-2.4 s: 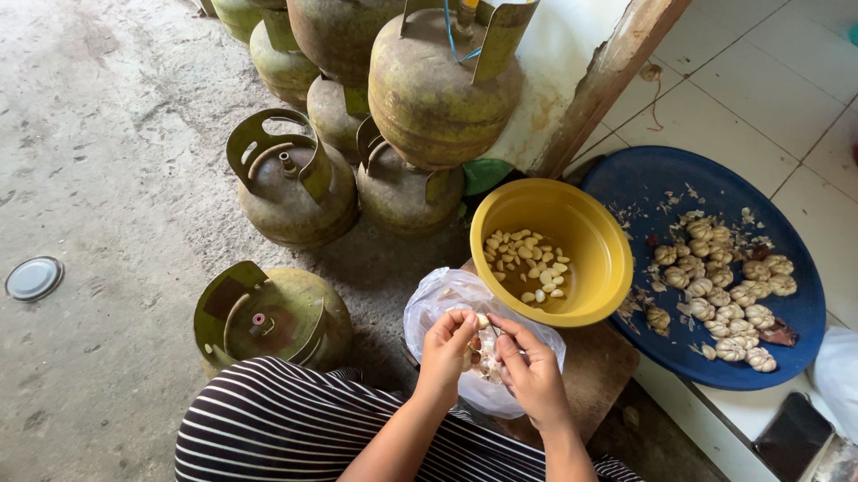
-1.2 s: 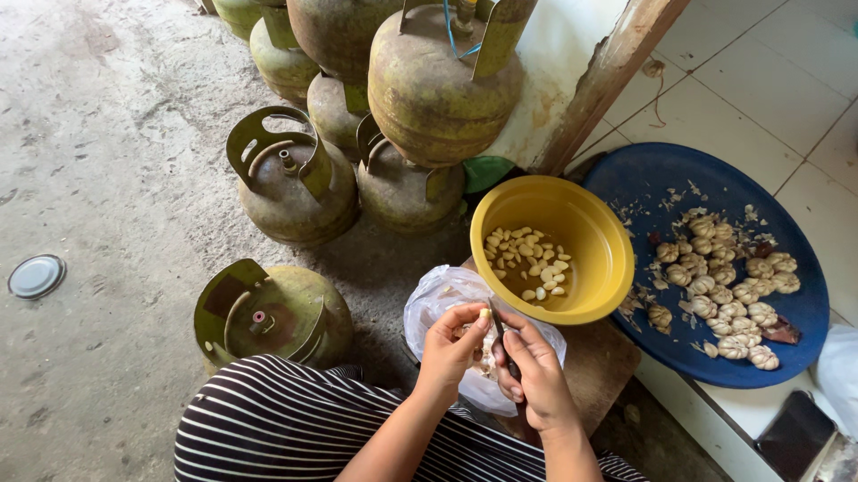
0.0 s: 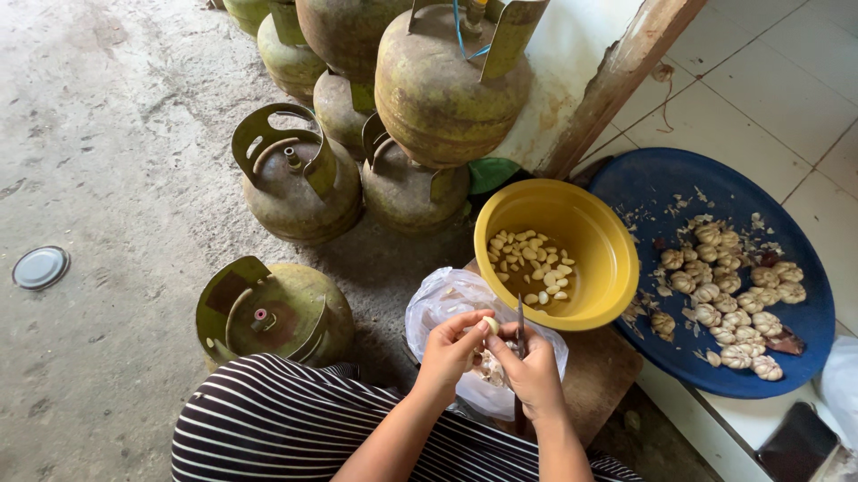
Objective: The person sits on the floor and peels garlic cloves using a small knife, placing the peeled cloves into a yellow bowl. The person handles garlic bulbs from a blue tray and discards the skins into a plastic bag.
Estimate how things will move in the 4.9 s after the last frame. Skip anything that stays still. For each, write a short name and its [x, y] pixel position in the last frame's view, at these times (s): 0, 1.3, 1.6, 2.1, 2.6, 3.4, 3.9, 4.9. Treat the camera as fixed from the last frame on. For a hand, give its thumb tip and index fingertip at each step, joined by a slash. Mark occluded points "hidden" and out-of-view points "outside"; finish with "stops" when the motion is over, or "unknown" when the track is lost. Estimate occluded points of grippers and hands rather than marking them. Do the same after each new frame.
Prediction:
small dark-handled knife: [520, 340] [523, 351] [527, 351] [515, 337] [496, 351] [506, 346] [499, 345] [491, 348]
garlic clove: hidden hidden [486, 326] [477, 314] [479, 318] [470, 309] [462, 307] [469, 312]
left hand: [484, 322]/[493, 314] [491, 331]/[505, 317] [493, 329]/[495, 317] [478, 318]/[478, 311] [480, 321]/[480, 313] [467, 312]/[471, 305] [457, 310]/[459, 295] [467, 315]/[467, 308]
right hand: [491, 336]/[491, 336] [504, 331]/[496, 332] [506, 328]/[500, 327] [496, 329]/[496, 317] [496, 334]/[482, 317] [512, 331]/[496, 310] [500, 333]/[488, 319] [492, 334]/[480, 316]

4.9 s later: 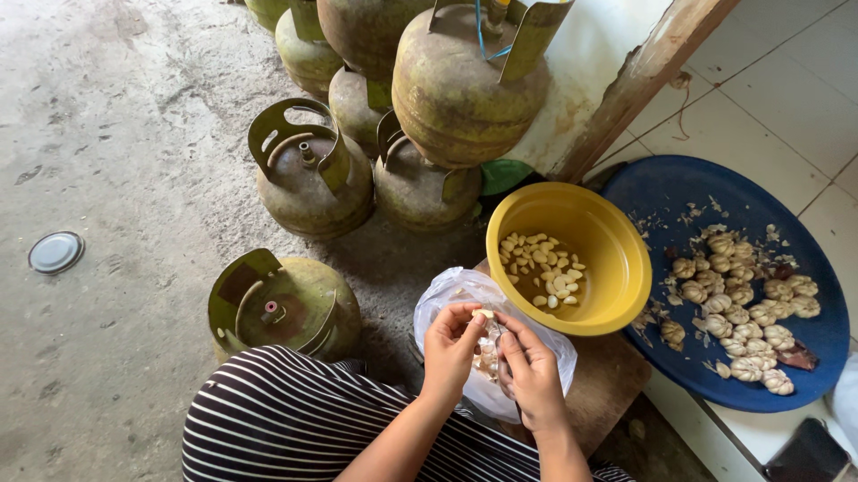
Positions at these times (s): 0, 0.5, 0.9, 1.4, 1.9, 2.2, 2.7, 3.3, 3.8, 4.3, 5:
small dark-handled knife: [504, 351] [513, 353] [512, 352] [533, 346] [522, 340] [533, 379] [520, 353] [511, 341] [500, 351] [519, 355] [521, 357]
garlic clove: [483, 313] [488, 319] [484, 314] [474, 312] [491, 328] [518, 316] hidden hidden hidden hidden hidden
partial garlic bulb: hidden hidden hidden [467, 353] [469, 352] [470, 352] [465, 332] [478, 336] [475, 347] [464, 327] [456, 334]
left hand: [481, 317]/[480, 309] [487, 321]/[489, 309] [483, 315]/[490, 312] [465, 309]/[473, 298] [485, 323]/[485, 324] [469, 317]/[487, 318] [442, 306]/[470, 298] [467, 314]/[488, 304] [465, 318]/[480, 301] [450, 307]/[473, 300] [470, 318]/[477, 312]
right hand: [505, 337]/[494, 318] [516, 333]/[504, 313] [515, 335]/[502, 316] [523, 333]/[511, 322] [490, 344]/[496, 324] [517, 320]/[517, 311] [476, 351]/[482, 326] [479, 345]/[480, 332] [477, 343]/[471, 339] [508, 332]/[493, 328] [515, 329]/[504, 328]

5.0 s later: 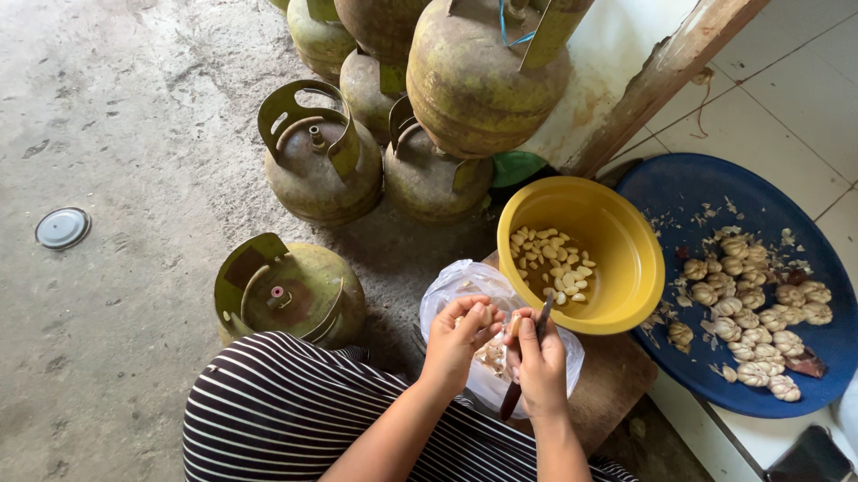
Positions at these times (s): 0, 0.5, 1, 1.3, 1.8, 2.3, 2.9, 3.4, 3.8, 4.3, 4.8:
small dark-handled knife: [532, 348] [532, 343] [487, 325] [486, 324] [492, 324] [514, 337] [526, 348] [491, 328] [490, 326] [494, 324] [510, 334]
garlic clove: [515, 328] [505, 326] [477, 314] [477, 316] [485, 324] [500, 321] [495, 312] [485, 310] [483, 307] [485, 308] [495, 304]
left hand: [481, 308]/[488, 301] [499, 317]/[506, 314] [473, 301]/[476, 310] [476, 304]/[475, 316] [480, 315]/[481, 324] [488, 314]/[498, 314] [490, 310]/[495, 305] [479, 305]/[481, 315] [477, 305]/[489, 299] [481, 307]/[488, 307] [489, 312]/[494, 294]
right hand: [527, 320]/[515, 318] [527, 322]/[527, 298] [491, 335]/[489, 307] [489, 333]/[489, 306] [494, 332]/[494, 315] [522, 330]/[508, 325] [528, 328]/[519, 312] [497, 339]/[495, 314] [494, 338]/[491, 312] [501, 335]/[493, 313] [513, 331]/[506, 309]

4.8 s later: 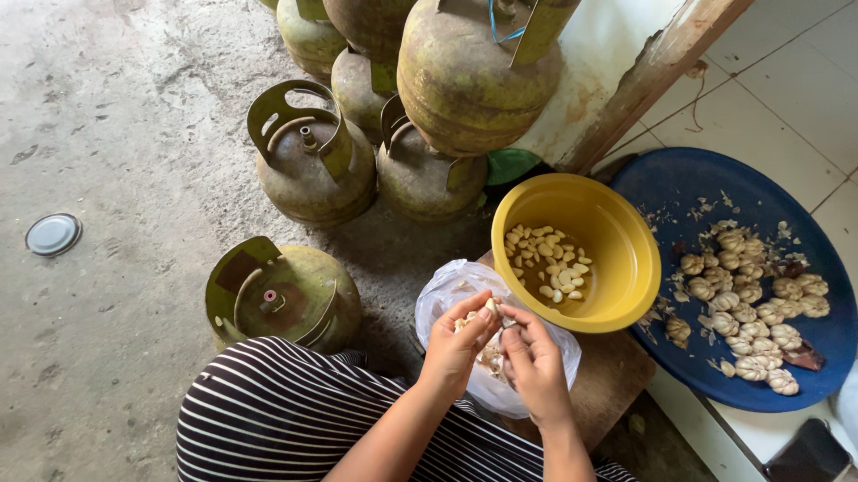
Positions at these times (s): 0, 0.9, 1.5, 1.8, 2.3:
small dark-handled knife: [505, 335] [511, 336] [494, 321] [498, 332] [490, 322]

